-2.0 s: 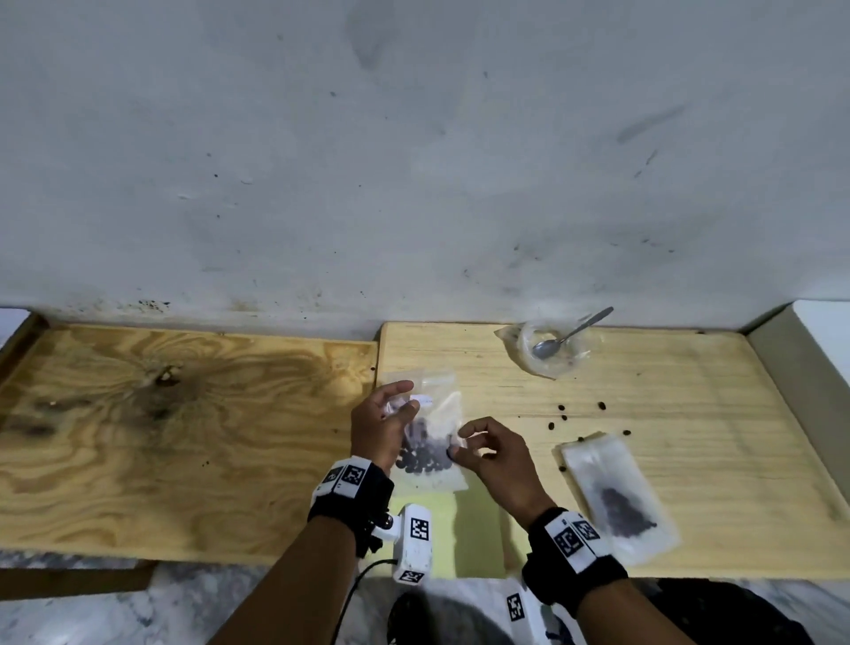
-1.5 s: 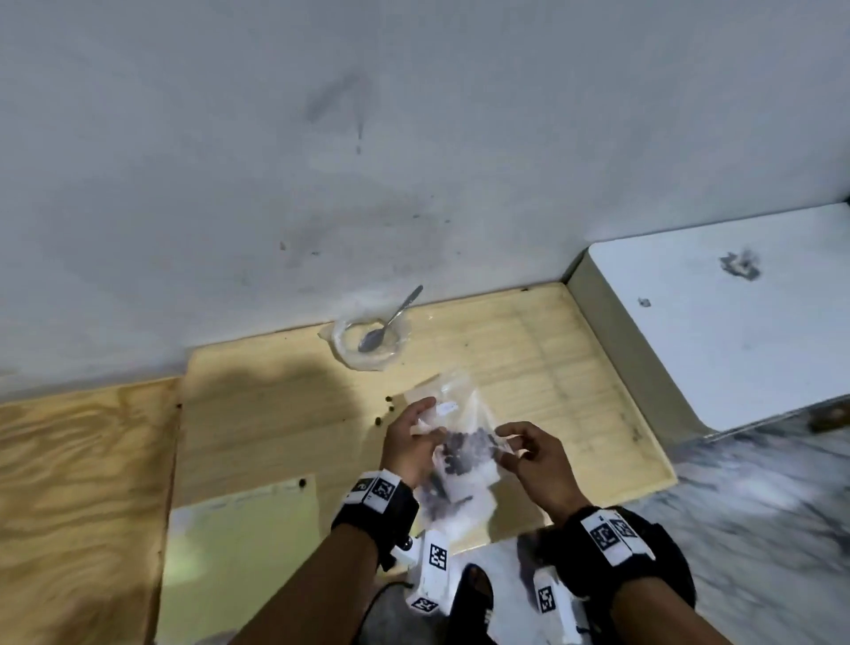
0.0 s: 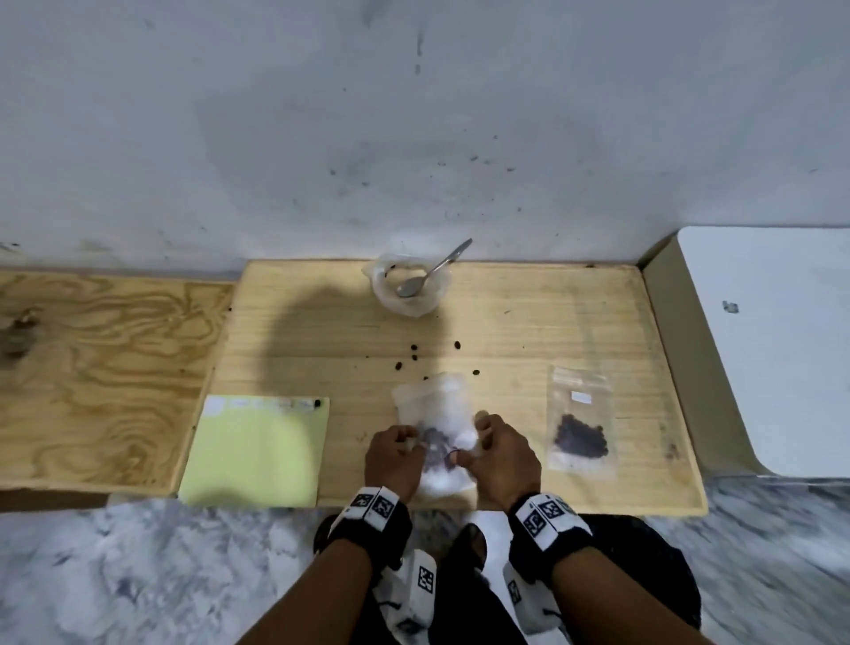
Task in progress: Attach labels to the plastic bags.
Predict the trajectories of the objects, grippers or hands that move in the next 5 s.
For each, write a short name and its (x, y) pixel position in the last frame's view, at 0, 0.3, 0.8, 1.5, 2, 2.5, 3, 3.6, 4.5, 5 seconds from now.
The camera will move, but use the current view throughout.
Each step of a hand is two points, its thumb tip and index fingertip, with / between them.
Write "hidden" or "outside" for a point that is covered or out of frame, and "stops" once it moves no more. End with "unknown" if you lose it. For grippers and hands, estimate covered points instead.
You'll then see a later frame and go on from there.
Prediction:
clear zip bag of dark granules: (437, 432) (438, 433) (341, 424) (117, 383) (136, 375) (132, 384) (149, 391) (138, 382) (126, 386) (130, 366)
small white label: (240, 403) (240, 403) (240, 403) (240, 403) (221, 391) (198, 378) (174, 364) (141, 345) (138, 351) (135, 332)
left hand: (424, 443)/(416, 433) (420, 442)/(417, 433) (332, 429)/(331, 412) (108, 387)/(101, 370) (129, 382)/(120, 358) (123, 389)/(113, 366) (132, 386)/(133, 357) (124, 360)/(124, 331) (121, 351)/(106, 354) (109, 342)/(95, 331)
right hand: (452, 454)/(473, 428) (469, 447)/(475, 444) (373, 430)/(383, 425) (238, 410)/(256, 391) (226, 401)/(238, 392) (221, 411)/(220, 410) (177, 362)/(174, 357) (141, 345)/(130, 343) (128, 350)/(165, 338) (166, 385)/(165, 369)

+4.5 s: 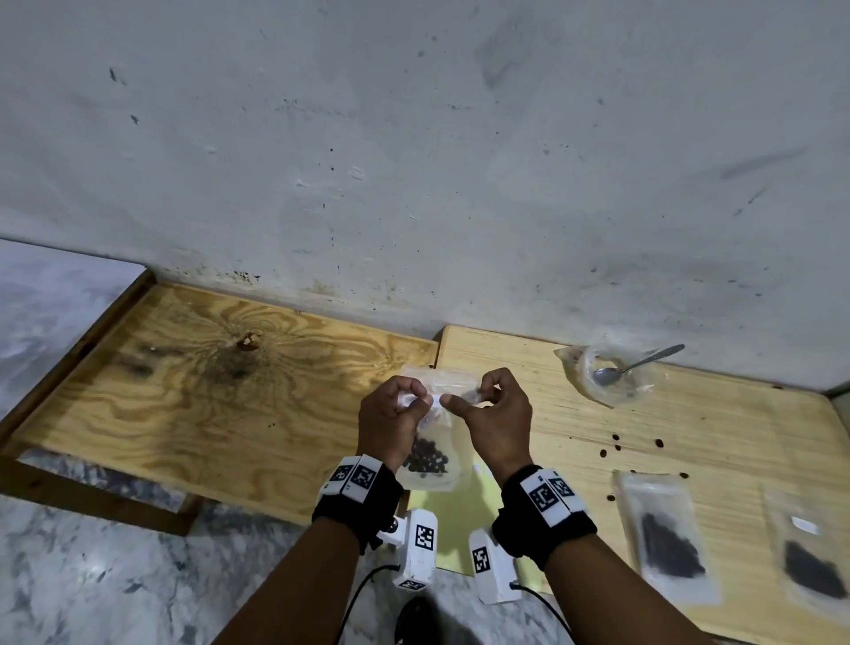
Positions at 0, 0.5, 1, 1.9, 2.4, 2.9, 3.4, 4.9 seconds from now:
clear zip bag of dark granules: (434, 432) (427, 413) (523, 424) (807, 552) stops
clear zip bag of dark granules: (668, 537) (668, 537) (668, 537) (668, 537) (668, 537) (666, 534) (691, 528) (412, 421)
small white label: (436, 400) (424, 381) (526, 390) (806, 521) stops
left hand: (427, 398)/(424, 399) (411, 387)/(410, 376) (500, 437)/(514, 415) (822, 566)/(794, 538) (676, 503)/(672, 496) (657, 533)/(651, 525) (667, 521)/(678, 500) (401, 410)/(405, 393)
right hand: (443, 399)/(481, 395) (454, 437)/(460, 422) (559, 456)/(556, 437) (841, 590)/(844, 566) (724, 546)/(727, 529) (688, 553)/(696, 524) (709, 538)/(724, 507) (510, 468)/(505, 474)

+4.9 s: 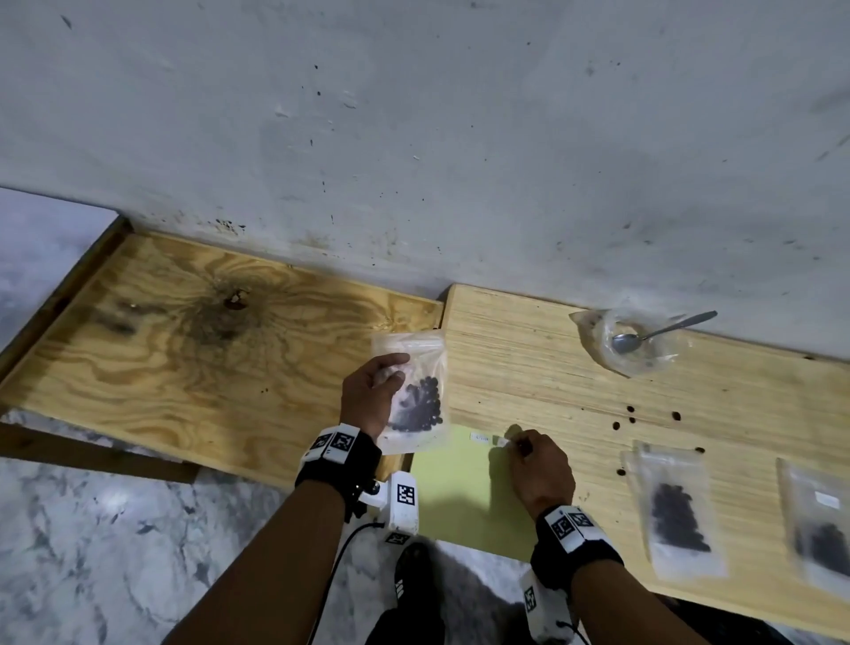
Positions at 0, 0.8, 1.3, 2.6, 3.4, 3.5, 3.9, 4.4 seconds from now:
clear zip bag of dark granules: (413, 392) (437, 413) (433, 415) (461, 404) (796, 508) (825, 522) (837, 535) (836, 535)
small white label: (519, 444) (441, 379) (438, 382) (458, 376) (801, 481) (835, 494) (843, 508) (838, 508)
left hand: (401, 380)/(406, 363) (429, 391)/(440, 357) (423, 379)/(425, 361) (447, 384)/(451, 355) (802, 517)/(794, 491) (837, 534)/(835, 507) (838, 541)/(841, 521) (678, 517)/(667, 506)
right hand: (516, 441)/(511, 447) (444, 377)/(449, 384) (447, 377)/(484, 373) (485, 437)/(491, 419) (821, 540)/(831, 526) outside outside (705, 539)/(706, 524)

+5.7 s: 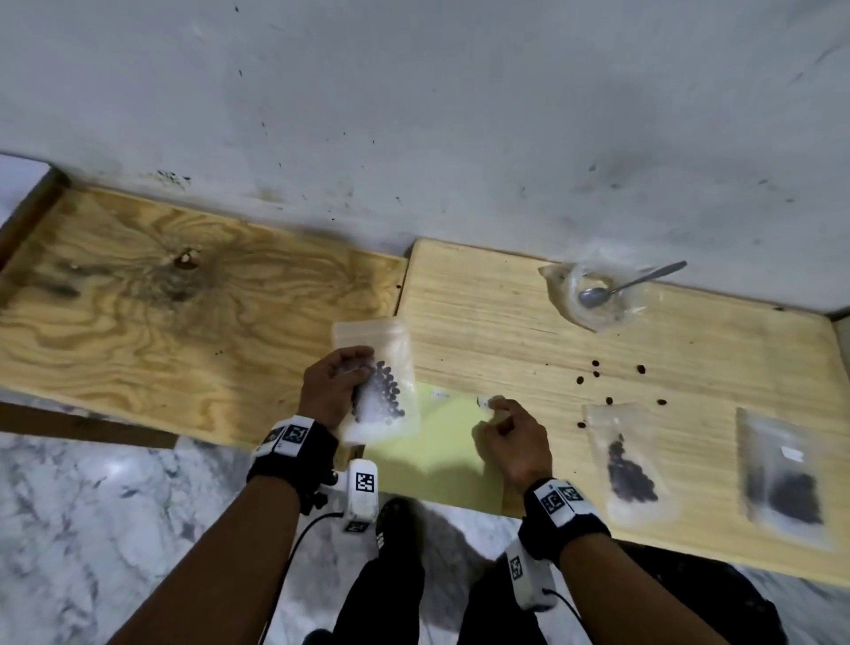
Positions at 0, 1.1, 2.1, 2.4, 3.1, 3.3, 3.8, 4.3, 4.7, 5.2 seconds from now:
clear zip bag of dark granules: (376, 380) (447, 407) (457, 417) (449, 412) (453, 398) (495, 388) (729, 452) (771, 475) (781, 476) (781, 476)
small white label: (485, 402) (453, 376) (462, 381) (459, 375) (455, 363) (497, 355) (750, 425) (797, 449) stops
left hand: (365, 374)/(371, 355) (438, 384)/(450, 348) (456, 380)/(464, 363) (449, 370)/(456, 358) (447, 359)/(451, 346) (489, 358)/(493, 335) (727, 459)/(736, 448) (797, 487)/(791, 468) (638, 455)/(636, 454) (626, 470)/(630, 458)
right hand: (489, 426)/(486, 404) (465, 377)/(468, 383) (473, 380)/(513, 377) (471, 374)/(506, 375) (475, 381)/(499, 386) (512, 432)/(525, 414) (773, 489)/(781, 474) (827, 503)/(846, 479) (672, 472)/(672, 457) (640, 468)/(650, 457)

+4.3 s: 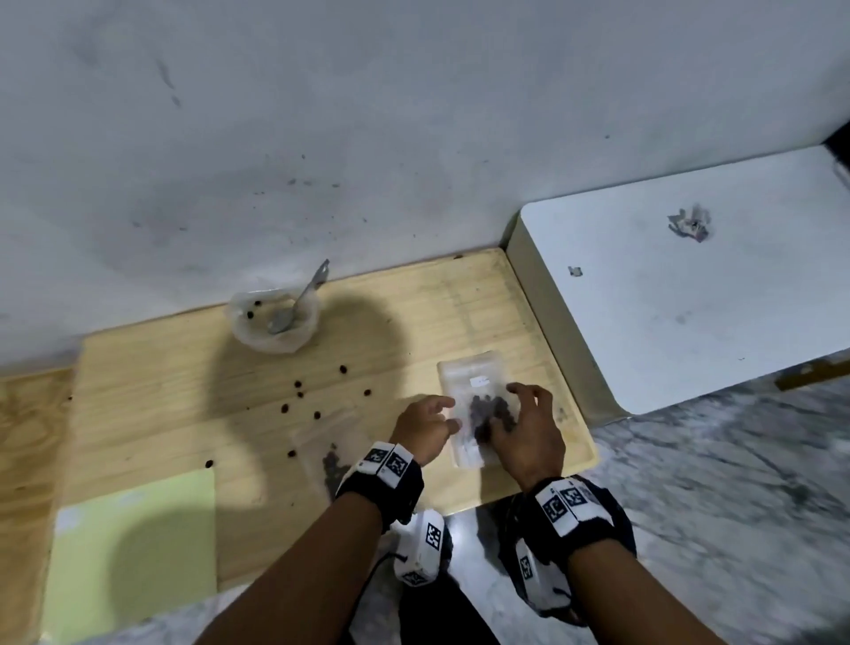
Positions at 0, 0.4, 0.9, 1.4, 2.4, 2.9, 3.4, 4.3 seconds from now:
clear zip bag of dark granules: (332, 459) (332, 459) (337, 470) (338, 469) outside outside outside outside
small white label: (133, 499) (133, 499) (133, 499) (133, 499) (133, 499) (64, 497) outside outside
left hand: (460, 424)/(460, 406) (326, 463)/(325, 463) (327, 481)/(320, 470) (312, 485)/(327, 457) outside outside outside outside
right hand: (491, 423)/(504, 393) (365, 462)/(372, 443) (349, 468)/(365, 450) (359, 478)/(359, 449) (118, 514)/(136, 484) (126, 499)/(125, 498) outside outside/(47, 448)

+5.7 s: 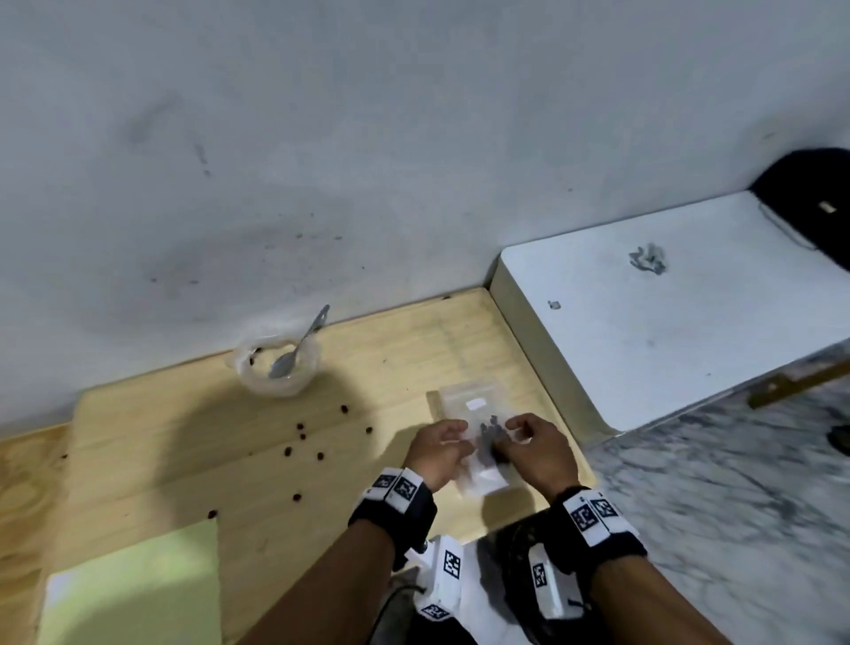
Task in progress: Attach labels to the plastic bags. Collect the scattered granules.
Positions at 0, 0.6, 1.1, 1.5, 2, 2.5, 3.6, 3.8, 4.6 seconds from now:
clear zip bag of dark granules: (481, 434) (466, 432) (393, 379) stops
metal spoon: (299, 344) (299, 344) (299, 344) (293, 336) (397, 345) (380, 344) stops
clear plastic container: (278, 363) (278, 363) (278, 363) (284, 362) (267, 361) (227, 371) (226, 379) stops
left hand: (471, 446)/(471, 429) (412, 424)/(411, 413) (238, 367)/(235, 362) (253, 365)/(256, 358) (223, 375)/(234, 362) (185, 392)/(191, 378) (187, 400)/(191, 383) stops
right hand: (492, 434)/(505, 428) (460, 408)/(463, 401) (312, 337)/(332, 328) (313, 319)/(307, 329) (423, 349)/(414, 357) (400, 371)/(410, 368) (372, 400)/(368, 395) (348, 395)/(347, 401) (358, 402)/(349, 403)

